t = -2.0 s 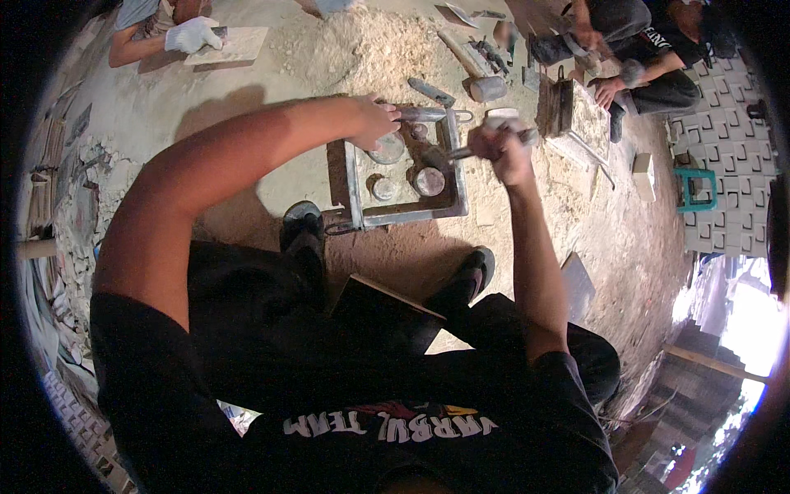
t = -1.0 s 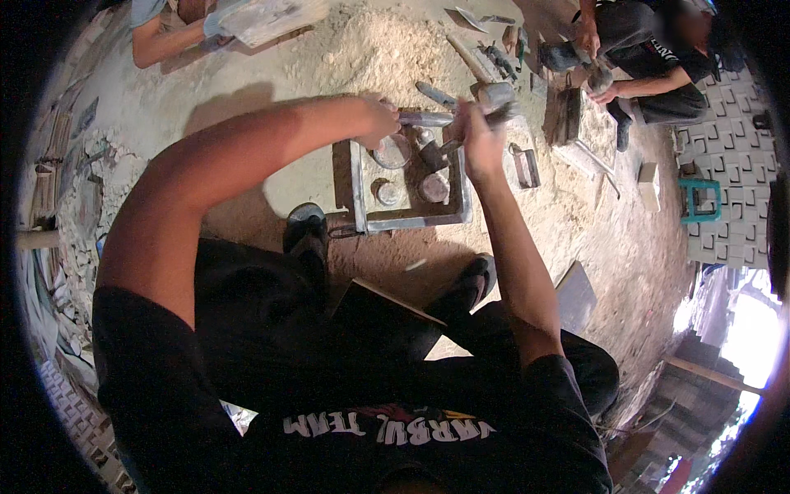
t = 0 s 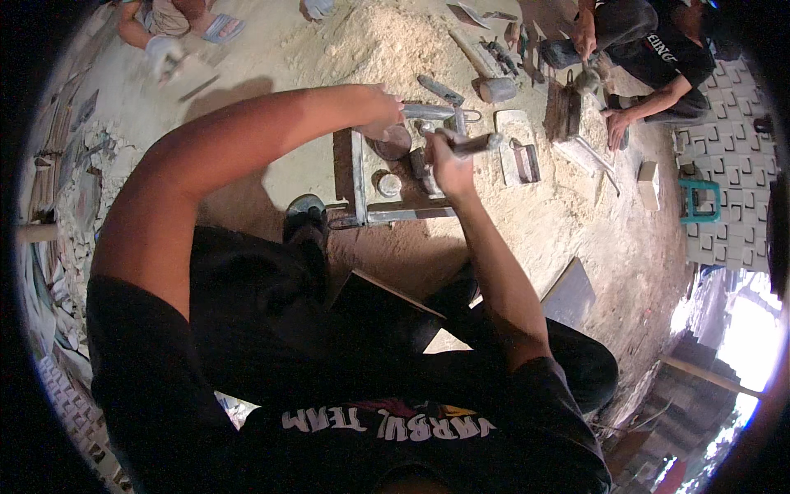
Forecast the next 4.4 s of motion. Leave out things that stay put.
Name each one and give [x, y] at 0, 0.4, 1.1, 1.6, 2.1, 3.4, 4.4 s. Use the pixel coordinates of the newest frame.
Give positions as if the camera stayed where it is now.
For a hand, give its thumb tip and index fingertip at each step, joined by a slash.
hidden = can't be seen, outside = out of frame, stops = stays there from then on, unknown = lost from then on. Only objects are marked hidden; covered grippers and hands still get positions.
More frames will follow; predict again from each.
metal sand rammer with flat head: [452, 152] [463, 159] [450, 155] [442, 167] [431, 166] [402, 122] [417, 159]
left hand: [383, 139]/[395, 116] [379, 138]/[392, 117] [379, 137]/[389, 115] [380, 137]/[390, 118] [377, 115]/[392, 96] [352, 82]/[360, 71] [361, 115]/[365, 104]
right hand: [435, 131]/[431, 141] [444, 142]/[436, 154] [448, 132]/[438, 147] [431, 148]/[426, 158] [405, 167]/[407, 171] [382, 88]/[382, 113] [397, 109]/[389, 133]

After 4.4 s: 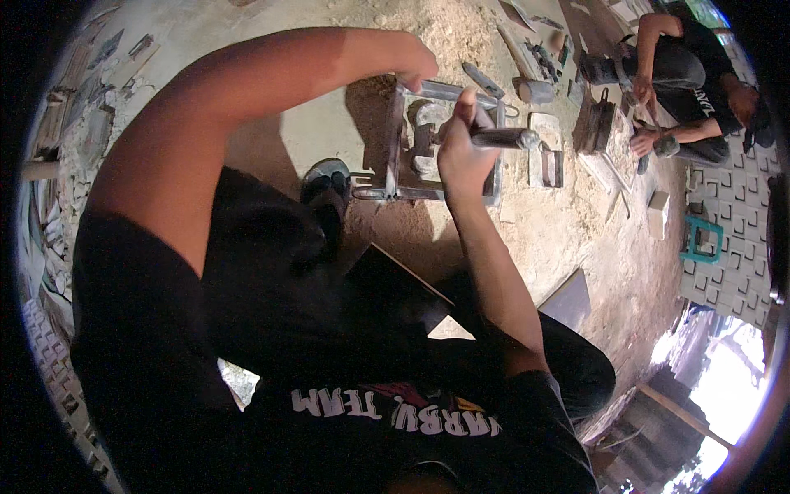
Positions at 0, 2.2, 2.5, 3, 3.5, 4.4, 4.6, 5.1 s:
metal sand rammer with flat head: [472, 140] [600, 113] [579, 124] [566, 97] [542, 123] [514, 148] [521, 134] [510, 89]
left hand: [409, 88]/[413, 79] [445, 109]/[448, 94] [438, 85]/[425, 85] [447, 92]/[426, 100] [499, 63]/[483, 59] [529, 48]/[509, 39] [537, 40]/[521, 36] [540, 10]/[525, 7]
right hand: [463, 87]/[448, 109] [637, 81]/[621, 85] [628, 98]/[604, 102] [606, 76]/[581, 92] [563, 97]/[542, 112] [526, 132]/[513, 139] [514, 114]/[508, 128] [482, 75]/[473, 81]

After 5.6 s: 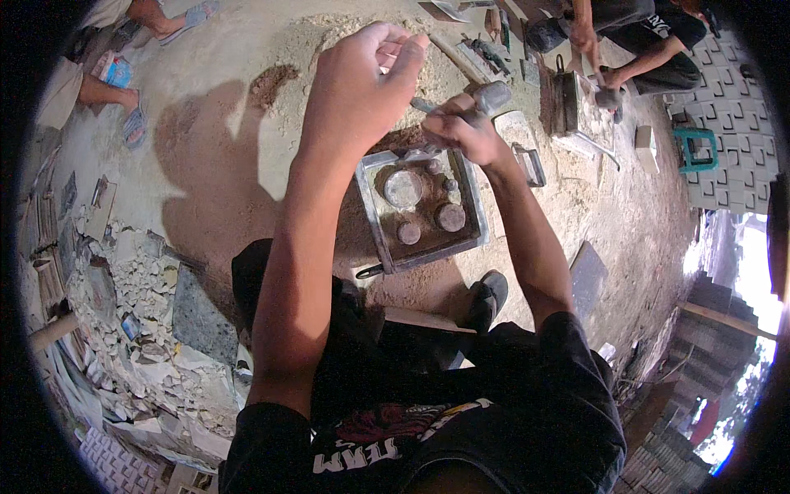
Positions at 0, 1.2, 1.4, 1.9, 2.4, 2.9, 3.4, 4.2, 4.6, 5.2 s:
metal sand rammer with flat head: [459, 121] [408, 154] [436, 147] [462, 139] [464, 165] [489, 194] [513, 217] [509, 191] [523, 209] [526, 212]
left hand: [422, 45]/[408, 42] [442, 66]/[424, 60] [445, 73]/[423, 65] [471, 82]/[449, 74] [492, 94]/[468, 78] [504, 102]/[481, 90] [514, 118]/[494, 104] [521, 135]/[499, 121] [520, 149]/[499, 134] [522, 137]/[498, 119]
right hand: [432, 132]/[421, 128] [382, 153]/[382, 153] [397, 138]/[399, 146] [436, 121]/[433, 143] [451, 160]/[445, 167] [469, 184]/[464, 190] [517, 187]/[505, 202] [500, 164]/[489, 180] [523, 186]/[512, 205] [516, 193]/[514, 208]

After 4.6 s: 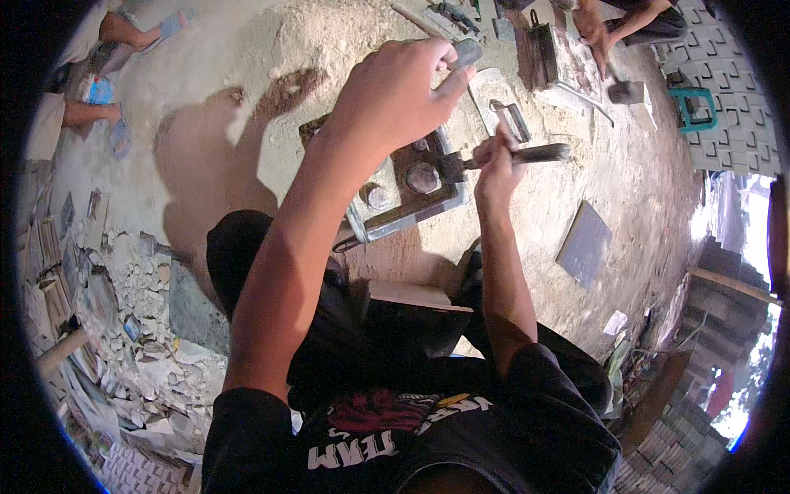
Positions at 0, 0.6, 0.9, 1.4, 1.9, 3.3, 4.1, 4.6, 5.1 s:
metal sand rammer with flat head: [500, 158] [503, 160] [495, 138] [482, 131] [465, 122] [483, 119] [461, 131] [445, 142] [435, 156]
left hand: [470, 79]/[447, 69] [468, 65]/[443, 55] [456, 59]/[433, 49] [447, 56]/[426, 50] [447, 56]/[428, 49] [441, 59]/[421, 51] [450, 65]/[427, 57] [434, 60]/[414, 55] [442, 61]/[417, 52]
right hand: [497, 133]/[488, 155] [489, 140]/[490, 158] [484, 131]/[484, 145] [475, 124]/[468, 140] [447, 122]/[435, 132] [470, 105]/[465, 115] [436, 134]/[426, 141] [416, 155]/[415, 153] [405, 159]/[398, 165]

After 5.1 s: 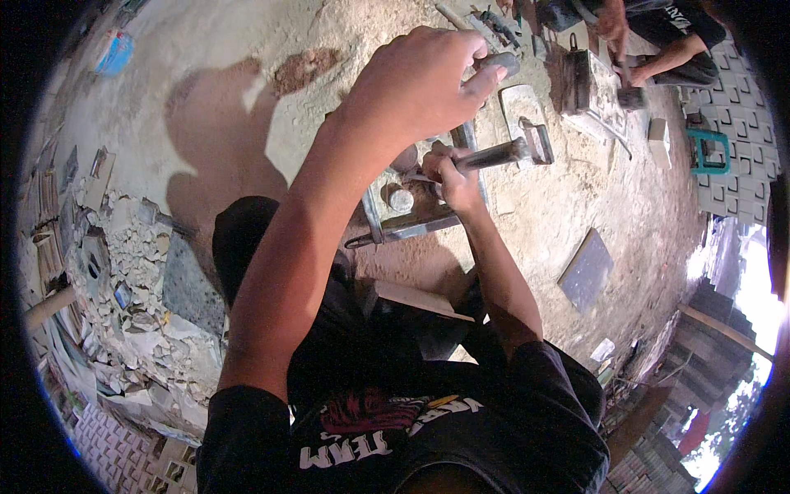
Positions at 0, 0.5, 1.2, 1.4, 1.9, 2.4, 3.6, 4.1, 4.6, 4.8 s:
metal sand rammer with flat head: [462, 164] [463, 184] [453, 188] [446, 183] [410, 147] [391, 157] [442, 180] [478, 194] [481, 167] [469, 146]
left hand: [498, 77]/[471, 61] [496, 72]/[469, 61] [502, 72]/[472, 56] [497, 70]/[471, 57] [476, 40]/[448, 41] [441, 12]/[421, 18] [499, 82]/[471, 73] [500, 86]/[475, 75] [507, 86]/[483, 72] [499, 78]/[477, 67]
right hand: [431, 163]/[423, 168] [440, 176]/[436, 187] [422, 173]/[423, 183] [405, 171]/[406, 176] [378, 161]/[385, 168] [374, 197]/[375, 184] [429, 165]/[427, 173] [457, 162]/[448, 183] [461, 139]/[450, 164] [442, 140]/[438, 149]

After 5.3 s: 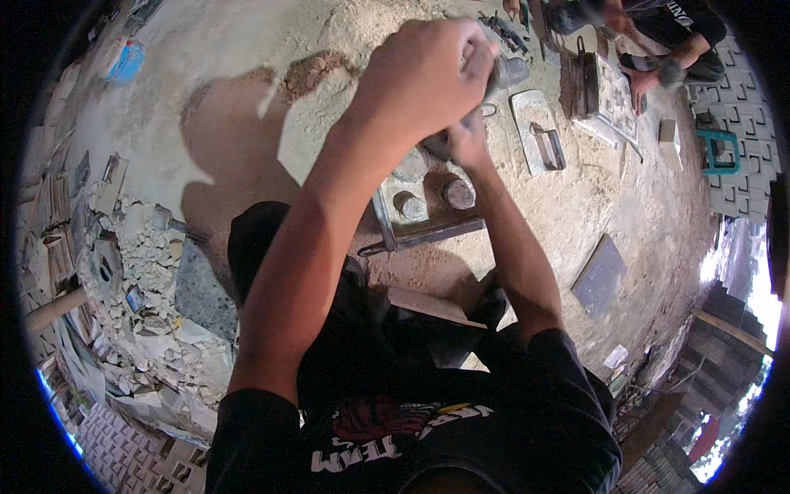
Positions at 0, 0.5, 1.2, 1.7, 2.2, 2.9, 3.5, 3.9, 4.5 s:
metal sand rammer with flat head: [472, 111] [419, 104] [414, 109] [402, 94] [433, 98] [481, 90] [495, 96] [527, 106] [499, 124]
left hand: [488, 53]/[474, 46] outside outside outside outside outside/[410, 6] [456, 1]/[448, 18] [470, 70]/[453, 67] [456, 125]/[447, 102]
right hand: [440, 107]/[436, 108] [392, 112]/[403, 119] [375, 119]/[373, 122] [373, 107]/[381, 116] [405, 107]/[413, 115] [456, 93]/[453, 107] [467, 95]/[465, 104] [518, 72]/[508, 106] [497, 120]/[503, 123]

